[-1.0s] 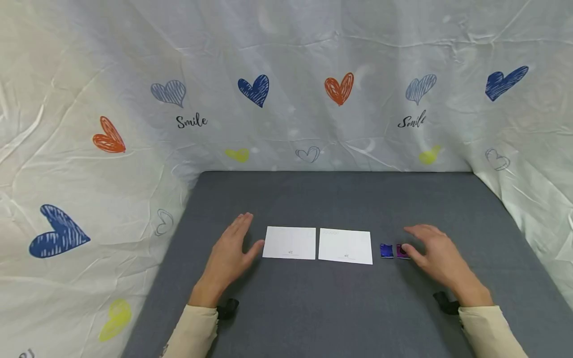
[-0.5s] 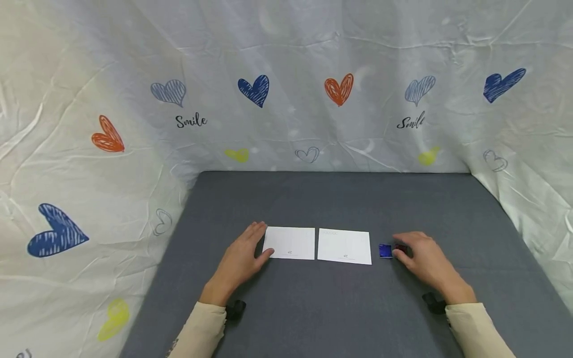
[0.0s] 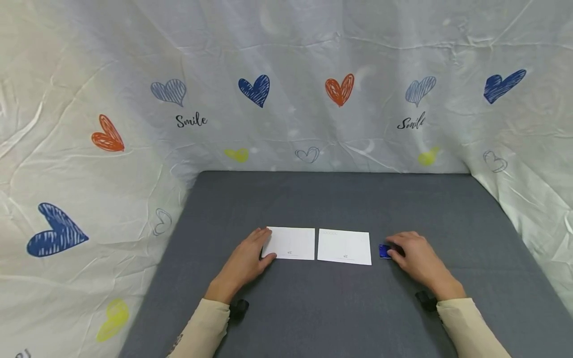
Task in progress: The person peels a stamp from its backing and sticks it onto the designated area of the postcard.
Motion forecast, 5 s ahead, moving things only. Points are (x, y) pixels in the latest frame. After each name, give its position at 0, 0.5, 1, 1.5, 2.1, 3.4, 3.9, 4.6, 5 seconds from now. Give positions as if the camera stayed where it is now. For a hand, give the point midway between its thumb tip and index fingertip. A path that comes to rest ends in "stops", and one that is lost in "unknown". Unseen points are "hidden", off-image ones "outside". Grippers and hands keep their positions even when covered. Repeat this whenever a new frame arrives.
blue stamp: (384, 252) (385, 252) (384, 253) (386, 251) (368, 243) (331, 250) (328, 251) (325, 251) (322, 252)
right hand: (368, 243) (365, 244) (364, 245) (369, 243) (353, 238) (314, 244) (311, 244) (307, 245) (304, 246)

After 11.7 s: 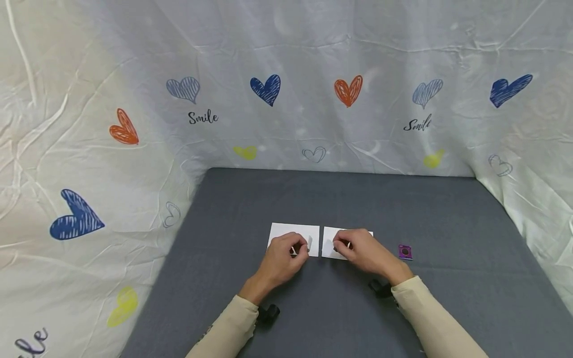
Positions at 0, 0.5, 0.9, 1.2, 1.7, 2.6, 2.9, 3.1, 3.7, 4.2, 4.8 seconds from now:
white stamp backing paper: (329, 246) (345, 246) (362, 246) (373, 253) (382, 270) (388, 280) (388, 280) (388, 280) (388, 280) hidden hidden
right hand: (317, 244) (333, 243) (349, 243) (360, 249) (372, 265) (381, 269) (367, 259) (359, 255) (334, 247) (312, 245) (296, 249)

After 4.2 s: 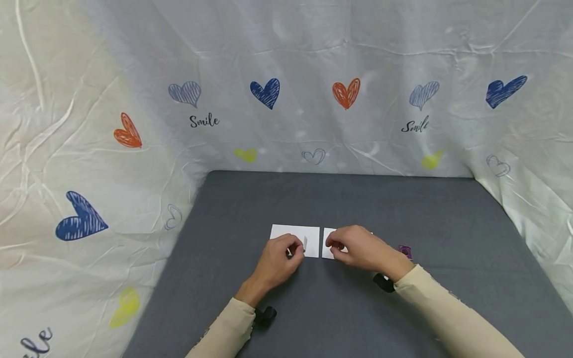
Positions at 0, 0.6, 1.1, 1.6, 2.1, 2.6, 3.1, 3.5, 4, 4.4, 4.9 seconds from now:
blue stamp: (305, 243) (309, 246) (310, 251) (310, 252) (309, 253) (311, 247) (308, 237) (310, 229) stops
left hand: (284, 247) (288, 249) (290, 250) (286, 246) (286, 245) (287, 241) (287, 231) (288, 224) stops
right hand: (312, 246) (296, 250) (293, 250) (297, 249) (297, 247) (299, 239) (297, 232) (297, 222) (298, 225) stops

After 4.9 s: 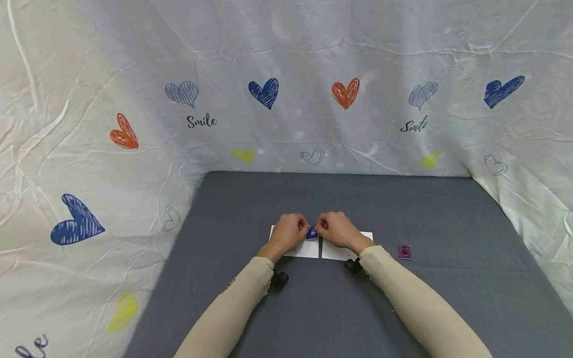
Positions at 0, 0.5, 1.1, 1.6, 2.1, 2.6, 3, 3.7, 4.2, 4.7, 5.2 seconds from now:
left hand: (291, 226) (290, 227) (290, 228) (290, 228) (290, 228) (290, 227) (291, 230) (291, 232) (291, 232) (289, 231) (284, 216)

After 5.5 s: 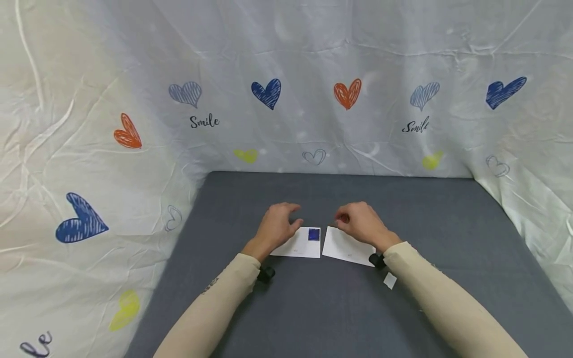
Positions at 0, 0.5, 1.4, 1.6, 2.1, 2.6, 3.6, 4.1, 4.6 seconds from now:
left hand: (284, 213) (286, 211) (306, 217) (312, 221) (324, 233) (328, 240) (325, 247) stops
right hand: (318, 220) (342, 221) (373, 229) (378, 233) (386, 241) (385, 245) (387, 242) (387, 241) (379, 236)

